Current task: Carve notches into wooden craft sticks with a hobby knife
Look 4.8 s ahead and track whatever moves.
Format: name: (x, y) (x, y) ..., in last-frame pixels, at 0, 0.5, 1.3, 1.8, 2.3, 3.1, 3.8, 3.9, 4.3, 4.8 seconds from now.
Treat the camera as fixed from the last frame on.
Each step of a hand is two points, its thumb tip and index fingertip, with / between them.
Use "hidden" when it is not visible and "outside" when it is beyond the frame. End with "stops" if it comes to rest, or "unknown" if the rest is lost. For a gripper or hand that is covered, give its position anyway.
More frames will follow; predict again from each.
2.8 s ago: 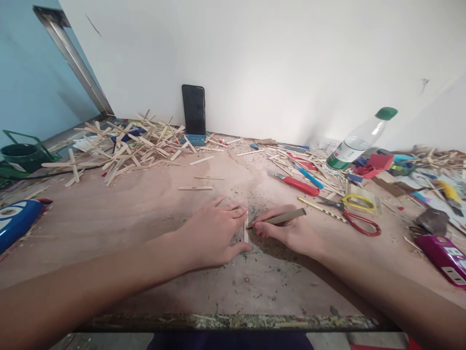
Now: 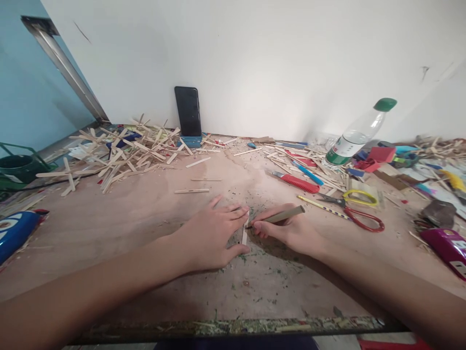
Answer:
olive-handled hobby knife: (277, 217) (277, 218) (279, 211) (285, 205) stops
right hand: (249, 223)/(253, 229) (248, 224)/(253, 231) (251, 214)/(249, 213) (260, 206)/(256, 209) (259, 205)/(259, 212) (261, 203)/(262, 217) (257, 197)/(268, 225) (257, 197)/(266, 225) (259, 200)/(267, 227) (261, 200)/(268, 225)

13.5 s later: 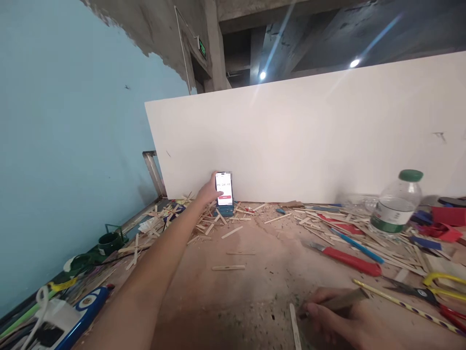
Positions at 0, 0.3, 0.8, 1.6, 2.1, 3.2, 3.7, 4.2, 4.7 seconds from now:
wooden craft stick: (296, 331) (296, 331) (297, 342) outside outside outside stops
olive-handled hobby knife: (335, 304) (336, 305) (336, 305) (334, 302) (336, 303) (333, 328) (332, 334) (333, 337) (336, 341)
left hand: (225, 190)/(221, 184) (228, 195)/(223, 188) outside outside outside (263, 334)/outside (263, 335)/outside (264, 341)/outside (269, 349)/outside
right hand: (299, 303)/(322, 337) (301, 305)/(313, 326) (299, 302)/(315, 324) (297, 298)/(305, 316) (298, 298)/(303, 315) (304, 338)/(300, 340) (302, 346)/outside outside outside

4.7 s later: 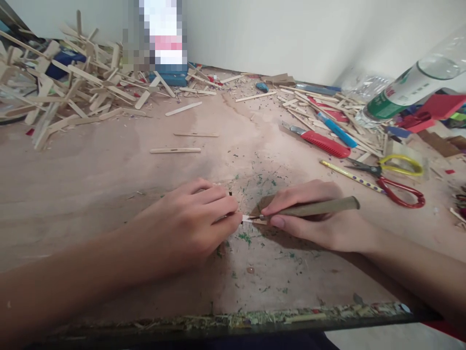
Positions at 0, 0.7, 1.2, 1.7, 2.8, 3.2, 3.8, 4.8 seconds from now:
olive-handled hobby knife: (307, 209) (309, 212) (314, 215) (324, 209) (329, 197) (323, 208) (311, 212) (313, 221)
left hand: (227, 218)/(237, 223) (228, 223)/(230, 226) (228, 223)/(230, 228) (233, 226)/(236, 225) (250, 230)/(257, 205) (254, 246)/(259, 206) (251, 241)/(258, 203) (249, 241)/(260, 204)
right hand: (268, 220)/(262, 225) (270, 220)/(270, 228) (273, 218)/(279, 229) (278, 212)/(283, 223) (279, 198)/(281, 213) (275, 215)/(275, 228) (267, 217)/(265, 228) (263, 219)/(271, 233)

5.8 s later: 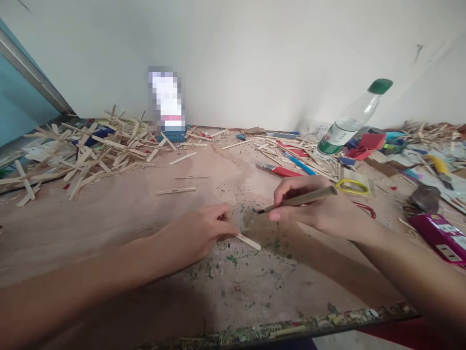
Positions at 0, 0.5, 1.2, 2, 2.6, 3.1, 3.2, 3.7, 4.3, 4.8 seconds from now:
wooden craft stick: (242, 238) (246, 235) (244, 227) stops
olive-handled hobby knife: (299, 200) (306, 211) (281, 219) (278, 222) (276, 219) stops
left hand: (221, 228)/(236, 243) (251, 244)/(245, 227) (251, 245)/(250, 212) (253, 249)/(250, 206) (255, 247)/(250, 202) stops
right hand: (260, 222)/(278, 217) (295, 224)/(275, 217) (276, 219)/(263, 224) (271, 222)/(257, 223) (270, 224)/(264, 231) (268, 226)/(260, 231) (268, 225)/(261, 229) (264, 219)/(259, 223) (268, 218)/(257, 220) (266, 217)/(261, 226)

